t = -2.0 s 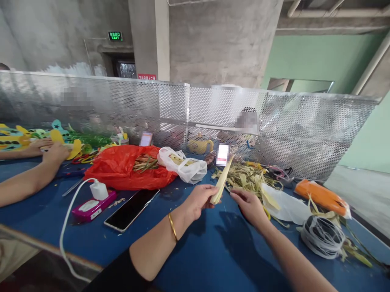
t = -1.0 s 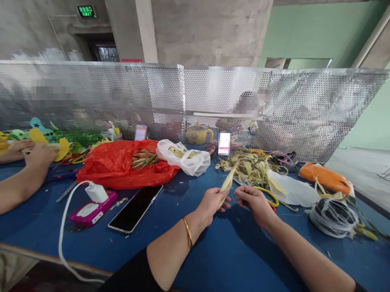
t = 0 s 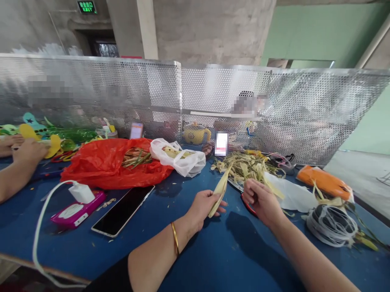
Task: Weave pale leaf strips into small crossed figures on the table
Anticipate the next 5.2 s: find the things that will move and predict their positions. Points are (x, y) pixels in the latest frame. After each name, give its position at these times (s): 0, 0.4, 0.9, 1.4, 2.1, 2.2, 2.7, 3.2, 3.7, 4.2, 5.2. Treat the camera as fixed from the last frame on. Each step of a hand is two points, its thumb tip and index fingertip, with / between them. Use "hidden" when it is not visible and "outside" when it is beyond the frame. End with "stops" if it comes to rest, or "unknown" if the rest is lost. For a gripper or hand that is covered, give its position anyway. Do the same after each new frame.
rolled pale corn husk: (220, 191) (222, 191) (223, 195) (224, 195) (224, 196) (224, 196) (222, 195) (211, 182) (211, 181) (214, 190) (214, 191)
pale husk leaf: hidden hidden hidden hidden hidden hidden hidden (228, 197) (223, 197) (233, 200) (239, 206)
left hand: (222, 195)/(222, 199) (224, 195)/(223, 199) (229, 196)/(223, 199) (227, 195)/(228, 198) (222, 194)/(223, 191) (224, 194)/(225, 193) (224, 192)/(227, 193) (224, 188)/(219, 192) (225, 192)/(218, 197) (218, 188)/(219, 187) (217, 187)/(217, 187)
right hand: (247, 180)/(251, 192) (238, 187)/(238, 190) (225, 197)/(226, 200) (229, 195)/(229, 199) (226, 197)/(232, 203) (226, 197)/(231, 203) (229, 195)/(232, 201) (231, 191)/(235, 198) (224, 200)/(226, 202) (232, 194)/(235, 189) (227, 203)/(227, 208)

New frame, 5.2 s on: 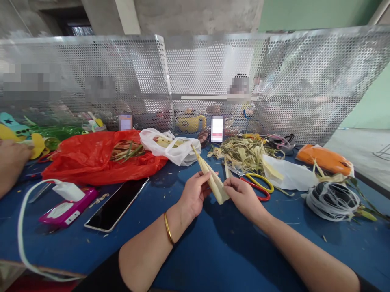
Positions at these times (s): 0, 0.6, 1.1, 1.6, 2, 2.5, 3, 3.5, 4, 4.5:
rolled pale corn husk: (210, 178) (210, 176) (194, 156) (183, 180) (170, 188) stops
bunch of pale husk strips: hidden (224, 166) (243, 152) (248, 152) (230, 186) (237, 201) (234, 217) (233, 217) (234, 218) (229, 215)
left hand: (213, 173)/(214, 174) (217, 183)/(217, 175) (191, 170)/(192, 163) (173, 177)/(173, 170) (242, 183)/(236, 187) (242, 179)/(238, 180) (234, 175)/(231, 180) (232, 175)/(231, 184) (232, 177)/(234, 184) (230, 173)/(229, 182)
right hand: (225, 188)/(225, 193) (239, 171)/(239, 175) (262, 158)/(262, 160) (272, 153)/(268, 155) (251, 165)/(249, 168) (235, 173)/(241, 178) (230, 176)/(233, 178) (231, 177)/(234, 180) (232, 177)/(235, 181) (230, 176)/(232, 178)

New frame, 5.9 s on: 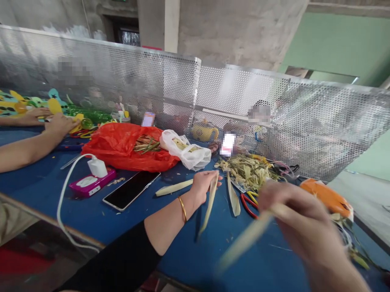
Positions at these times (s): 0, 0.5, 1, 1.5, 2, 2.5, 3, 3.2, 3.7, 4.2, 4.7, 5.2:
pale husk leaf: (233, 197) (233, 197) (234, 198) (237, 207) (237, 216) (236, 217) (234, 219) (233, 219) (231, 214) (229, 208) (228, 191) (225, 195)
bunch of pale husk strips: (210, 203) (223, 214) (207, 205) (213, 204) (214, 205) (214, 206) (214, 208) (213, 208) (213, 205) (213, 207) (210, 202) (204, 193)
left hand: (218, 172)/(219, 176) (235, 182)/(232, 191) (228, 179)/(225, 183) (234, 175)/(234, 184) (241, 188)/(234, 187) (239, 188)/(235, 191) (236, 188)/(233, 195) (236, 189)/(232, 196) (235, 184)/(229, 190) (236, 186)/(228, 191) (228, 178)/(221, 184) (218, 169)/(211, 174)
right hand: (251, 194)/(251, 200) (231, 185)/(232, 190) (245, 203)/(235, 203) (245, 187)/(245, 187) (239, 187)/(237, 186) (236, 189)/(235, 188) (237, 188)/(238, 192) (235, 189)/(238, 194) (236, 187)/(237, 191) (237, 186)/(239, 191) (244, 188)/(244, 191) (264, 247)/(256, 248)

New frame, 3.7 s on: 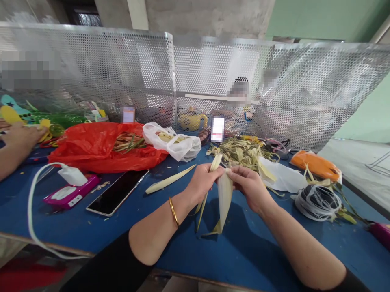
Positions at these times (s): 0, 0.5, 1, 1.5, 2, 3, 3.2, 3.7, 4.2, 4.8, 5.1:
pale husk leaf: (224, 199) (221, 193) (215, 177) (202, 185) (213, 186) (235, 188) (230, 196) hidden hidden hidden hidden
bunch of pale husk strips: (205, 193) (206, 195) (203, 190) (196, 183) (199, 183) (205, 187) (207, 188) (220, 190) (219, 190) (220, 187) (238, 165)
left hand: (226, 168)/(220, 176) (227, 170)/(220, 176) (219, 163)/(213, 171) (208, 155)/(201, 162) (211, 158)/(207, 163) (227, 160)/(227, 172) (229, 163)/(228, 174) (231, 165)/(234, 176) (229, 166)/(232, 190) (240, 181)/(233, 191) (230, 171)/(224, 183)
right hand: (227, 172)/(229, 175) (228, 170)/(230, 175) (234, 171)/(234, 174) (256, 230)/(245, 234) unknown

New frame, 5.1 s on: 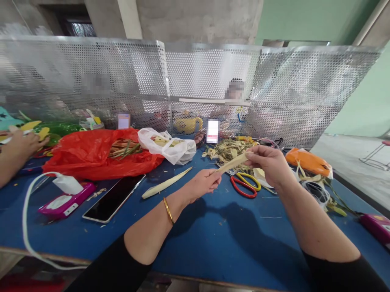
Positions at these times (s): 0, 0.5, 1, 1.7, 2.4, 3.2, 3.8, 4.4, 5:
bunch of pale husk strips: (230, 165) (216, 172) (201, 177) (215, 185) (229, 194) (220, 193) (227, 185) (206, 204) (205, 207)
left hand: (224, 172)/(218, 183) (219, 165)/(226, 177) (203, 162)/(203, 164) unknown
right hand: (242, 154)/(246, 154) (227, 172)/(222, 173) (203, 205)/(203, 204) (219, 187)/(213, 172) (233, 193)/(230, 200) (232, 189)/(230, 193) (276, 160)/(273, 156) (269, 195)/(266, 197) (274, 196)/(270, 197)

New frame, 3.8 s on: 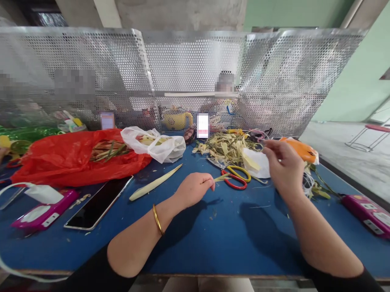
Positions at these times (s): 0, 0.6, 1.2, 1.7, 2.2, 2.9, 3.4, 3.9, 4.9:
bunch of pale husk strips: (216, 180) (195, 201) (194, 204) (200, 214) (198, 215) (193, 209) (195, 207) (194, 206) (190, 202)
red and yellow scissors: (232, 175) (232, 175) (232, 175) (232, 175) (232, 175) (232, 175) (241, 173) (252, 170) (271, 219)
spool of white string: (307, 183) (307, 183) (307, 183) (265, 183) (268, 181) (275, 189) (280, 185) stops
left hand: (212, 181)/(213, 192) (214, 182)/(212, 187) (214, 184)/(213, 188) (223, 196)/(222, 201) (220, 191)/(217, 194) (214, 186)/(212, 189) (214, 185)/(213, 188) (213, 182)/(211, 186) (212, 179)/(209, 184)
right hand: (262, 151)/(259, 147) (259, 185)/(256, 188) (262, 186)/(259, 188) (222, 217)/(219, 222) (237, 194)/(242, 191) (265, 179)/(267, 166) unknown

